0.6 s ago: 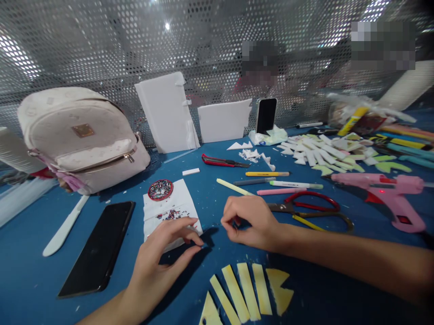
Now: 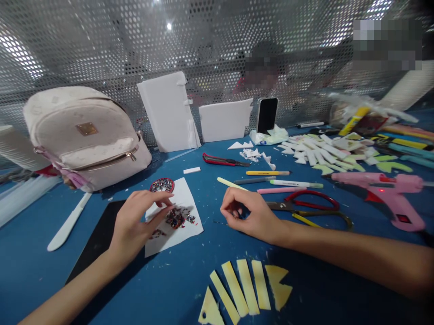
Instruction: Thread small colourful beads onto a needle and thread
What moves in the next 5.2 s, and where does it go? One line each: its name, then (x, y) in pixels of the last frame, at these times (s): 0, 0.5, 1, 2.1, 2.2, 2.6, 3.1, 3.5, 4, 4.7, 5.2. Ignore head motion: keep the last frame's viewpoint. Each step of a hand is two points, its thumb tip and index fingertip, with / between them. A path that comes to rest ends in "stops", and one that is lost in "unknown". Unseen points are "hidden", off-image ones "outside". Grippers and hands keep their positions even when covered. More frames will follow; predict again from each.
thin needle with thread: (220, 213) (215, 215) (216, 216) (216, 216) (215, 216) (215, 216) (214, 216) (215, 216) (216, 216) (218, 204) (218, 218)
left hand: (168, 205)/(172, 198) (181, 212)/(184, 216) (182, 210)/(186, 217) (183, 218)/(184, 226) (183, 220)/(184, 226) (183, 216)/(182, 223) (184, 217)/(182, 223) (182, 214)/(185, 220) (186, 222)/(189, 227) (188, 218)/(188, 226) (201, 244)/(196, 253)
right hand: (225, 213)/(227, 214) (217, 211)/(220, 214) (216, 213)/(220, 216) (216, 213)/(220, 216) (216, 213)/(220, 216) (217, 214)/(220, 216) (217, 214)/(221, 216) (217, 215)/(221, 217) (216, 214)/(220, 217) (218, 200)/(222, 202) (220, 215)/(223, 218)

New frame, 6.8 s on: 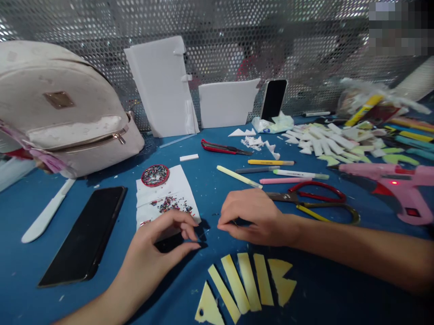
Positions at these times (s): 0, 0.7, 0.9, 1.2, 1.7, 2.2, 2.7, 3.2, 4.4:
thin needle with thread: (215, 228) (215, 237) (215, 238) (215, 238) (215, 239) (213, 248) (212, 256) (215, 261) (216, 262)
left hand: (197, 239)/(195, 231) (200, 242)/(197, 227) (199, 242)/(198, 228) (198, 242)/(196, 226) (199, 239)/(197, 224) (204, 245)/(204, 236) (213, 250)/(210, 243) (216, 258)/(211, 249) (222, 261)/(210, 253)
right hand: (219, 224)/(223, 229) (220, 237)/(223, 236) (220, 235)/(228, 236) (223, 232)/(228, 235) (223, 235)/(227, 236) (219, 239)/(225, 243) (217, 260)/(219, 244) (216, 262)/(220, 254) (217, 263)/(221, 260)

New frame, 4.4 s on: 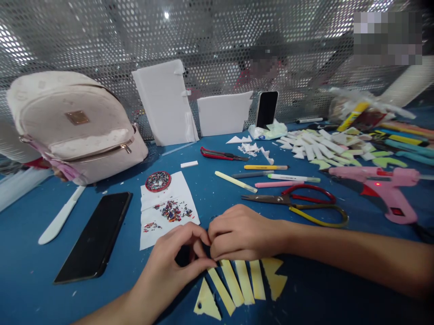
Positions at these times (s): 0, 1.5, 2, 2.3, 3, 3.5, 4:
thin needle with thread: (213, 258) (212, 217) stops
left hand: (219, 258)/(208, 250) (177, 207)/(178, 213) (179, 212)/(184, 217) (175, 206)/(180, 209) (174, 205)/(175, 215) (175, 206)/(179, 216) (176, 207)/(183, 215)
right hand: (213, 259)/(217, 257) (210, 215)/(214, 215) stops

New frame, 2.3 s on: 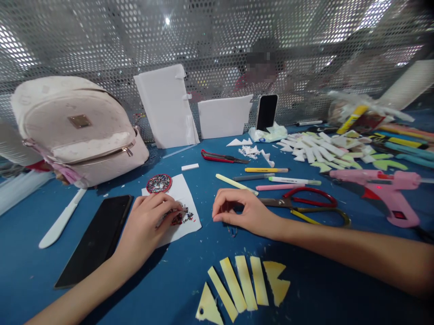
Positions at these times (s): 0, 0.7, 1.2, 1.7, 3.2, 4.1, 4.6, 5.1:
left hand: (176, 209)/(181, 212) (175, 208)/(176, 218) (177, 209)/(180, 220) (177, 210)/(184, 218) (172, 206)/(173, 218) (171, 219)/(172, 224) (163, 211)/(165, 216) (164, 211)/(166, 211)

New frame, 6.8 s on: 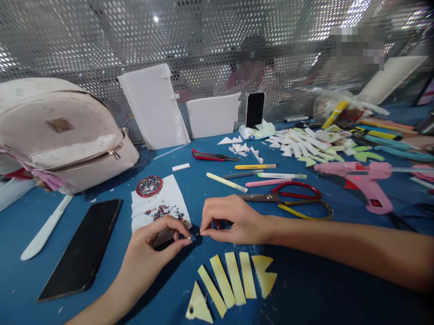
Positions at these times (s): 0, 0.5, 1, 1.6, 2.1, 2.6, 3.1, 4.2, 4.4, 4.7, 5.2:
thin needle with thread: (199, 234) (198, 237) (198, 246) (200, 238) (199, 236) (199, 246) (198, 242) (198, 229) stops
tiny white bead: (189, 238) (190, 239) (195, 245) hidden hidden hidden hidden hidden hidden hidden hidden
left hand: (188, 237)/(188, 240) (189, 237)/(188, 240) (197, 241)/(193, 250) (202, 264)/(200, 268) (201, 272)/(204, 278) (206, 286)/(209, 288) (203, 285)/(207, 291) (169, 212)/(171, 217) (169, 213)/(171, 218) (169, 211)/(169, 220) (174, 219)/(171, 223)
right hand: (202, 234)/(206, 235) (202, 235)/(205, 237) (201, 246)/(202, 244) (201, 239)/(201, 236) (202, 233)/(201, 234) (202, 244)/(203, 244) (200, 239)/(201, 240) (201, 227)/(202, 232) (201, 227)/(202, 232) (201, 227)/(202, 232) (202, 225)/(203, 228)

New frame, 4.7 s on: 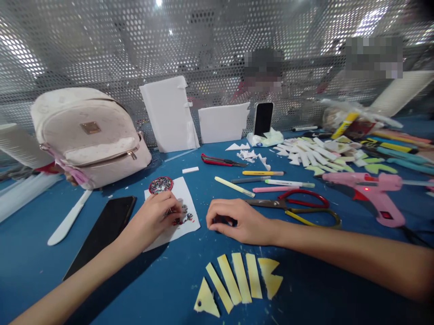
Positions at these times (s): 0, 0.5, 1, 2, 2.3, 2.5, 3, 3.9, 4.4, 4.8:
thin needle with thread: (208, 227) (209, 225) (215, 221) (215, 221) (216, 221) (215, 220) (215, 220) (213, 219) (213, 214) (210, 224)
left hand: (180, 210)/(179, 218) (185, 217)/(183, 221) (193, 232)/(189, 221) (196, 232)/(192, 221) (195, 232)/(191, 221) (195, 232)/(192, 222) (193, 229)/(189, 220) (183, 223)/(185, 216) (187, 226)/(187, 222) (189, 227)/(191, 225)
right hand: (210, 226)/(211, 231) (211, 224)/(212, 227) (219, 220)/(220, 224) (219, 221)/(220, 221) (220, 220)/(221, 221) (219, 221)/(220, 222) (218, 220)/(219, 221) (217, 219)/(217, 222) (217, 214)/(217, 217) (215, 222)/(215, 227)

